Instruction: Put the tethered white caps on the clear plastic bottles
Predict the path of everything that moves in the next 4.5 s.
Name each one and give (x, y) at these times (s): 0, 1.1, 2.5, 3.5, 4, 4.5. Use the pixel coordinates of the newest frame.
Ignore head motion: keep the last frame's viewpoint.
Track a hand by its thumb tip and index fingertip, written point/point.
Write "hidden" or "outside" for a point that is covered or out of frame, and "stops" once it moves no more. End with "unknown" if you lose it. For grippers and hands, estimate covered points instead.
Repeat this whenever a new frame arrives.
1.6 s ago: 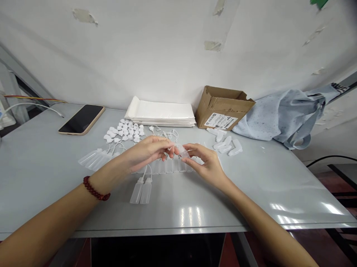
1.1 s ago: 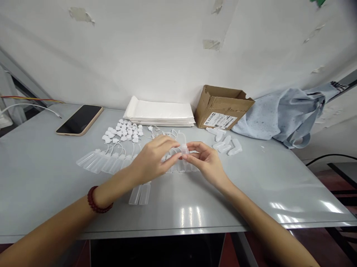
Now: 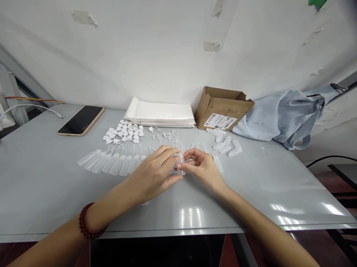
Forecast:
clear plastic bottle: (181, 166) (154, 195) (148, 195) (150, 193) (153, 196) (153, 196)
white tethered cap: (181, 156) (156, 183) stops
left hand: (180, 173)/(181, 165) (153, 202)/(157, 189) (147, 201)/(152, 187) (152, 199)/(152, 183) (150, 137)/(147, 142) unknown
right hand: (176, 168)/(183, 159) (160, 204)/(154, 188) (160, 202)/(154, 185) (161, 201)/(154, 186) (181, 173)/(177, 168) (229, 142)/(221, 140)

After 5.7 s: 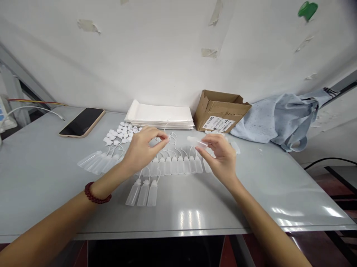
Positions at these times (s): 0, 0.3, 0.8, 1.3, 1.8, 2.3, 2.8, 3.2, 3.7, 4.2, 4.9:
clear plastic bottle: (197, 142) (189, 150) (187, 153) (182, 157) (186, 158) (187, 160) (183, 165) (179, 168) (168, 188) (163, 197) (159, 199)
white tethered cap: (168, 137) (177, 147) (179, 149) (178, 153) (185, 150) (185, 149) (183, 155) (182, 158) (170, 177) hidden hidden
left hand: (167, 139)/(168, 141) (176, 148)/(177, 150) (179, 150)/(178, 151) (177, 153)/(178, 154) (180, 159)/(187, 155) (190, 171)/(187, 147) (181, 169)/(185, 155) (175, 170)/(179, 161) (165, 195)/(167, 184) (160, 201)/(158, 193) (157, 202)/(154, 195)
right hand: (200, 146)/(201, 143) (190, 155)/(194, 149) (185, 157)/(190, 152) (181, 163)/(180, 148) (184, 156)/(184, 149) (189, 154)/(181, 152) (188, 154)/(182, 155) (181, 160)/(178, 161) (172, 177)/(176, 176) (170, 185)/(166, 189) (166, 196)/(162, 188)

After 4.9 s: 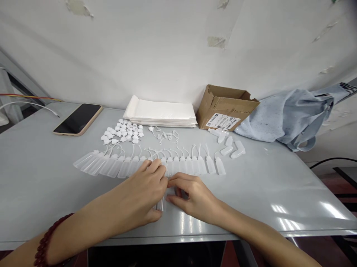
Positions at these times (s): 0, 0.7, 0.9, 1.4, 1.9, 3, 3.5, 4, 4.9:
clear plastic bottle: (221, 138) (221, 138) (221, 138) (221, 138) hidden (221, 139) (217, 137) (190, 159) (188, 161)
white tethered cap: hidden hidden hidden hidden hidden (155, 132) (164, 138) (181, 155) (184, 156)
left hand: (158, 205)/(155, 198) (160, 212)/(157, 194) (166, 200)/(158, 188) (159, 155)/(157, 160) (158, 134)/(152, 141) (156, 134)/(153, 139) (163, 138)/(162, 141) (178, 155)/(181, 157) (179, 158)/(183, 160)
right hand: (168, 199)/(163, 190) (165, 205)/(162, 191) (166, 203)/(163, 190) (172, 189)/(170, 183) (216, 138)/(212, 140) (227, 141)/(214, 139) (214, 138)/(208, 131) (189, 162)/(184, 150) (188, 163)/(185, 155)

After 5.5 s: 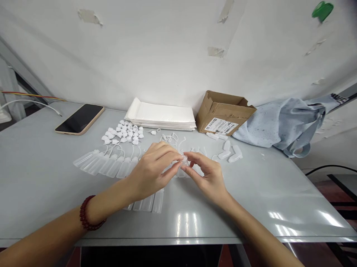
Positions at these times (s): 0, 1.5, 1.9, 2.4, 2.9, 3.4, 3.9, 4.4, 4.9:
clear plastic bottle: (185, 162) (181, 169) (181, 171) (177, 178) (170, 198) (167, 200) stops
white tethered cap: (184, 159) (184, 159) (184, 161) (181, 165) (173, 184) (169, 187) stops
left hand: (179, 161)/(184, 163) (182, 171)/(186, 160) (183, 175)/(185, 161) (178, 187)/(182, 167) (170, 209)/(172, 187) (167, 211)/(168, 190) stops
right hand: (184, 167)/(183, 156) (189, 160)/(182, 157) (187, 160)/(180, 162) (182, 166)/(176, 170) (176, 189)/(179, 199) (174, 193)/(175, 198) (173, 193)/(174, 198) (172, 201)/(171, 195) (172, 204)/(170, 193)

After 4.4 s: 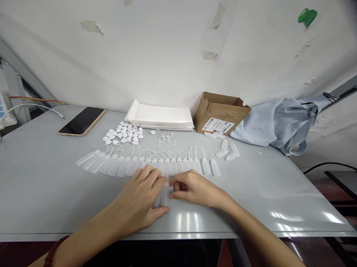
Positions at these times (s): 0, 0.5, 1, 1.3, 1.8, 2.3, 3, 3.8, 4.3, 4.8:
clear plastic bottle: (221, 154) (221, 154) (221, 154) (221, 154) (223, 152) (220, 141) (184, 157) (183, 160) (184, 159) (191, 159)
white tethered cap: hidden hidden hidden hidden (157, 130) (157, 129) (177, 153) (179, 156) (182, 156) (186, 150)
left hand: (165, 206)/(166, 187) (166, 206)/(167, 188) (157, 137)/(156, 135) (161, 135)/(162, 133) (156, 130)/(156, 132) (158, 131)/(157, 132) (179, 151)/(180, 157) (182, 154)/(182, 158) (179, 152)/(177, 157) (184, 162)/(186, 151)
right hand: (171, 197)/(170, 192) (170, 200)/(169, 191) (207, 143)/(209, 152) (223, 141)/(221, 143) (228, 154)/(217, 151) (220, 146)/(215, 140) (186, 164)/(194, 162) (183, 166)/(181, 156) (184, 163)/(183, 155) (192, 152)/(187, 151)

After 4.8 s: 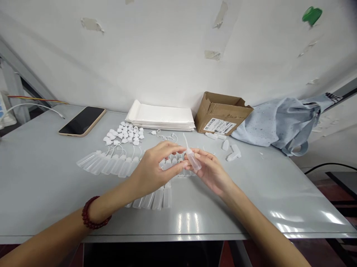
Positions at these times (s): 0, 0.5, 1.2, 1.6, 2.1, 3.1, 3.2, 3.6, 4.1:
clear plastic bottle: (194, 161) (189, 166) (185, 170) (186, 174) (182, 196) (174, 199) (174, 199) (173, 199) (173, 196)
white tethered cap: (189, 151) (189, 155) (187, 158) (187, 162) (184, 185) hidden hidden hidden (174, 184)
left hand: (186, 163)/(188, 152) (189, 172)/(192, 155) (182, 169)/(189, 158) (188, 179)/(187, 164) (183, 203)/(178, 190) (174, 204)/(171, 193) (174, 205)/(170, 194) (175, 211)/(168, 195) (175, 170)/(170, 170)
right hand: (194, 153)/(189, 152) (191, 158)/(182, 157) (190, 158)/(182, 157) (187, 162)/(181, 166) (185, 183)/(189, 196) (178, 193)/(186, 201) (177, 193)/(185, 202) (177, 193)/(186, 203) (176, 190)/(185, 200)

